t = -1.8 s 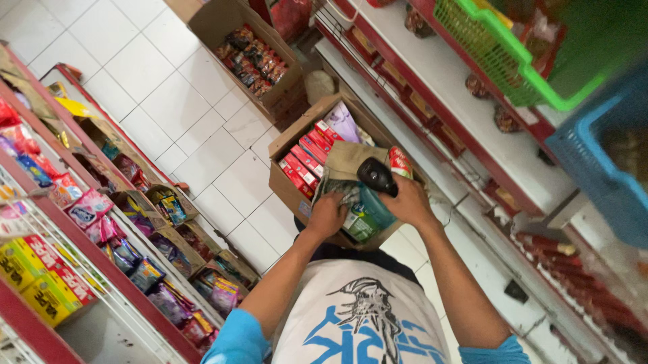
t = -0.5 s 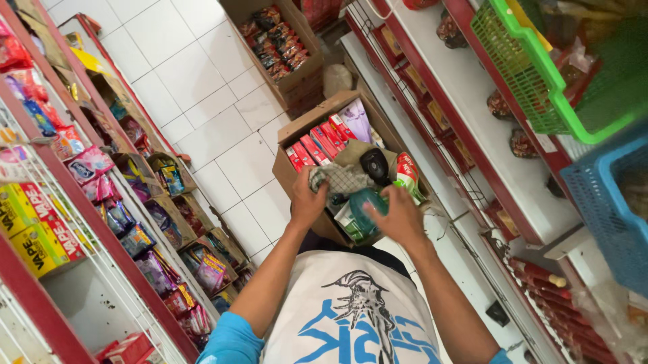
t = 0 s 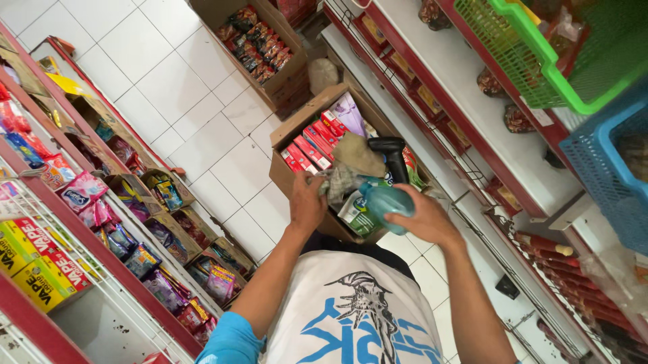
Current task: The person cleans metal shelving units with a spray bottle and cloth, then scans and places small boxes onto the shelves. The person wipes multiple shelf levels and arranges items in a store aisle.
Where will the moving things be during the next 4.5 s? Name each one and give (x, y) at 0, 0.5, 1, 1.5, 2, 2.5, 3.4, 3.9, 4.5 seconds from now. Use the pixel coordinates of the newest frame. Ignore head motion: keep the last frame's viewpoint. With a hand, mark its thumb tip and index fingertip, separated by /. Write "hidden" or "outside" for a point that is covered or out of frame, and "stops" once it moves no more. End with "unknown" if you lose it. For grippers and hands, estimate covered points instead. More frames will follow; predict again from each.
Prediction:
blue spray bottle: (385, 202) (373, 211) (328, 222) (324, 214) (340, 219) (321, 216) (350, 247) (373, 349) outside
tan cloth: (357, 155) (357, 155) (350, 152) (348, 160) (385, 174) (344, 177) (383, 194) (366, 223) outside
grey checkered rag: (339, 182) (347, 201) stops
left hand: (322, 196)/(324, 179) (363, 199)/(356, 183) (326, 205)/(326, 186) (321, 189)/(319, 176) (333, 190)/(356, 179) (313, 185)/(330, 183) (360, 214)/(356, 192) (367, 261)/(358, 256) outside
right hand: (387, 220)/(396, 188) (373, 233)/(382, 197) (369, 171)/(367, 164) (367, 169)/(367, 168) (422, 162)/(422, 155) (354, 214)/(354, 208) (384, 199)/(390, 180) (373, 215)/(362, 208) (267, 357)/(253, 343)

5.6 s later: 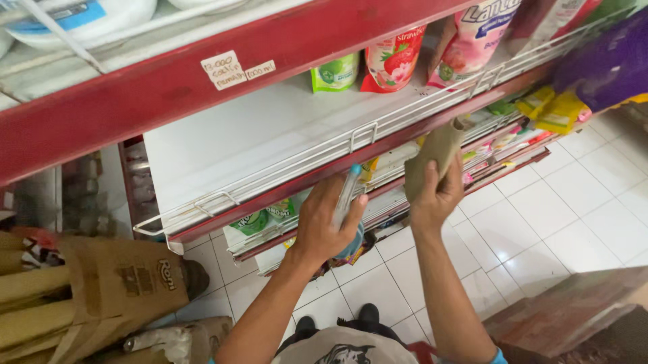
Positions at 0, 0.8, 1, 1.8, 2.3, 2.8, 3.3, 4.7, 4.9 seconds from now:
blue spray bottle: (348, 224) (292, 246) (243, 269) (183, 330) (167, 339) (182, 315) (237, 264) (410, 189) (436, 184)
tan cloth: (431, 160) (307, 171) (304, 169) (268, 202) (264, 191) (262, 194) (250, 189) (498, 81) (467, 105)
left hand: (365, 197)/(352, 187) (290, 236)/(280, 213) (235, 263)/(226, 238) (163, 317)/(163, 267) (145, 326)/(149, 276) (179, 314)/(179, 274) (220, 273)/(214, 242) (433, 185)/(416, 160) (459, 181)/(439, 155)
right hand: (428, 160)/(436, 143) (298, 193)/(281, 183) (296, 194)/(273, 183) (263, 226)/(226, 222) (259, 214)/(228, 202) (260, 211)/(228, 210) (253, 207)/(225, 203) (476, 102)/(484, 80) (455, 134)/(460, 108)

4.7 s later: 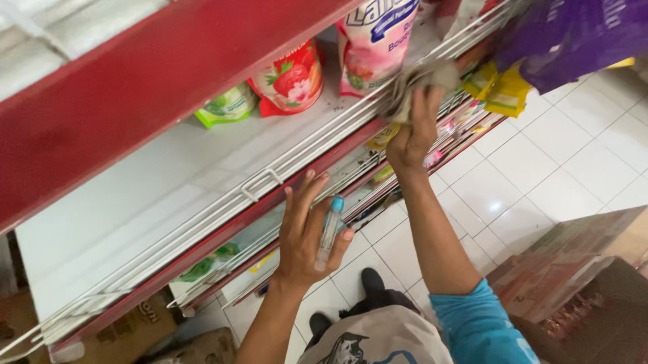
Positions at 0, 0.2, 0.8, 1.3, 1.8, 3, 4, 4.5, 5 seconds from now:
blue spray bottle: (329, 233) (357, 222) (440, 188) (463, 169) (406, 184) (185, 330) (334, 268) (369, 221) (374, 201)
tan cloth: (420, 89) (392, 119) (447, 102) (480, 86) (428, 82) (181, 220) (392, 212) (422, 197) (412, 169)
left hand: (350, 227)/(334, 197) (379, 217)/(360, 187) (462, 182)/(439, 154) (488, 164)/(459, 143) (421, 183)/(399, 157) (164, 310)/(153, 288) (346, 232)/(342, 227) (384, 185)/(377, 186) (389, 168)/(382, 165)
right hand: (403, 113)/(405, 91) (386, 149)/(383, 125) (431, 122)/(435, 108) (469, 113)/(466, 93) (411, 113)/(413, 88) (199, 243)/(151, 253) (401, 212)/(395, 200) (428, 198)/(424, 190) (418, 173)/(418, 161)

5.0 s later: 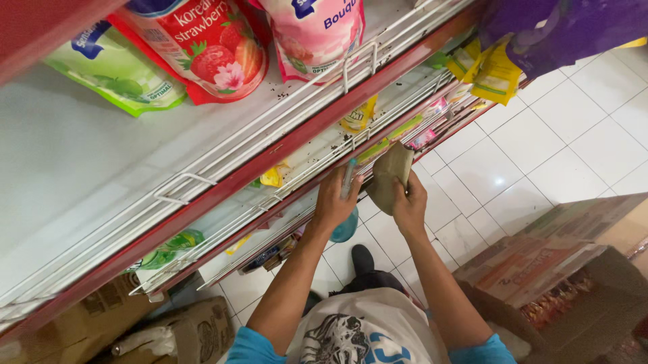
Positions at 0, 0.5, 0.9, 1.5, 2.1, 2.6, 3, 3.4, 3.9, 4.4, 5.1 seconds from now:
blue spray bottle: (344, 212) (340, 189) (382, 183) (430, 167) (431, 161) (421, 157) (400, 167) (363, 177) (326, 190) (282, 220) (264, 245)
tan cloth: (390, 176) (357, 149) (449, 123) (477, 119) (463, 94) (431, 104) (457, 113) (373, 136) (367, 114) (370, 135) (335, 165)
left hand: (361, 177)/(355, 173) (353, 181)/(341, 164) (396, 179)/(384, 166) (444, 163)/(427, 152) (443, 156)/(429, 145) (436, 153)/(421, 138) (416, 166)/(400, 152) (379, 170)/(362, 156) (341, 183)/(325, 171) (295, 208)/(282, 194) (274, 232)/(267, 220)
right hand: (397, 181)/(398, 167) (358, 164)/(349, 154) (434, 137)/(433, 131) (471, 122)/(482, 110) (450, 120)/(458, 92) (428, 124)/(442, 98) (448, 128)/(454, 112) (378, 161)/(367, 142) (357, 139)/(363, 112) (373, 148)/(378, 122) (350, 178)/(348, 151)

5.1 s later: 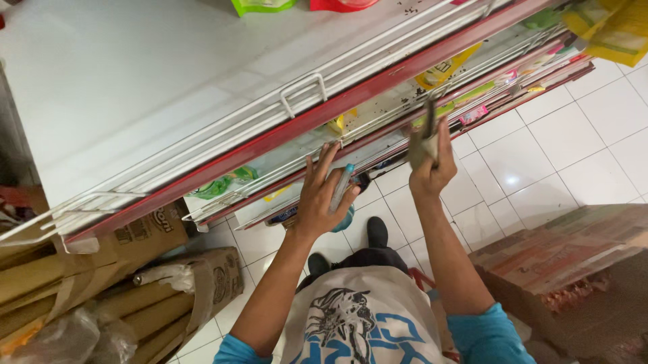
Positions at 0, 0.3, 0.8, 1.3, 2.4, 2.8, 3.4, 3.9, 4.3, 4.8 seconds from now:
blue spray bottle: (342, 200) (329, 210) (298, 240) (230, 263) (158, 312) (155, 324) (171, 313) (238, 288) (294, 281) (359, 309)
tan cloth: (423, 136) (352, 148) (367, 155) (276, 208) (178, 238) (187, 258) (221, 228) (266, 219) (357, 195) (421, 235)
left hand: (357, 189)/(348, 177) (342, 198)/(332, 183) (311, 230)/(303, 214) (241, 252)/(237, 239) (148, 287)/(136, 263) (147, 294)/(137, 270) (168, 295)/(152, 271) (238, 268)/(226, 244) (305, 257)/(305, 236) (403, 298)/(406, 263)
right hand: (434, 153)/(444, 123) (343, 169)/(342, 148) (361, 179)/(362, 155) (294, 211)/(287, 192) (194, 252)/(159, 249) (204, 270)/(171, 273) (232, 242)/(210, 238) (280, 232)/(260, 226) (362, 215)/(351, 202) (425, 271)/(434, 242)

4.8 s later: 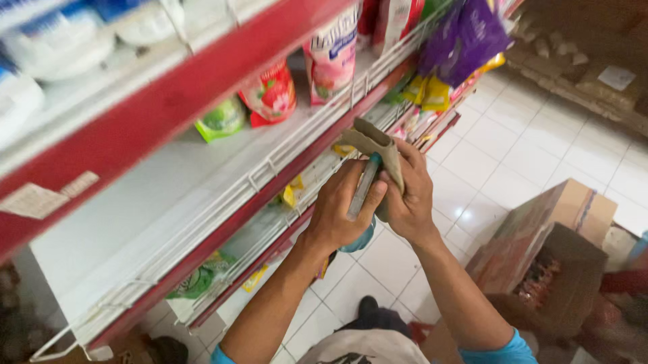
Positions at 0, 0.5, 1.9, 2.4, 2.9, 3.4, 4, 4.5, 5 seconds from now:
blue spray bottle: (359, 214) (397, 113) (448, 20) (440, 22) (399, 46) (322, 90) (219, 167) (179, 206) (79, 255)
tan cloth: (377, 152) (471, 36) outside outside outside outside (246, 41) (232, 29) (200, 36)
left hand: (383, 183)/(375, 169) (420, 42)/(412, 53) (467, 7)/outside (462, 10)/outside (417, 32)/(394, 6) (340, 71)/(315, 51) (241, 144)/(217, 120) (204, 182)/(181, 157) (82, 230)/(84, 196)
right hand: (389, 176)/(386, 151) (489, 39)/(485, 17) outside outside outside (359, 1)/outside (260, 73)/(222, 39) (232, 72)/(203, 17) (204, 84)/(164, 31)

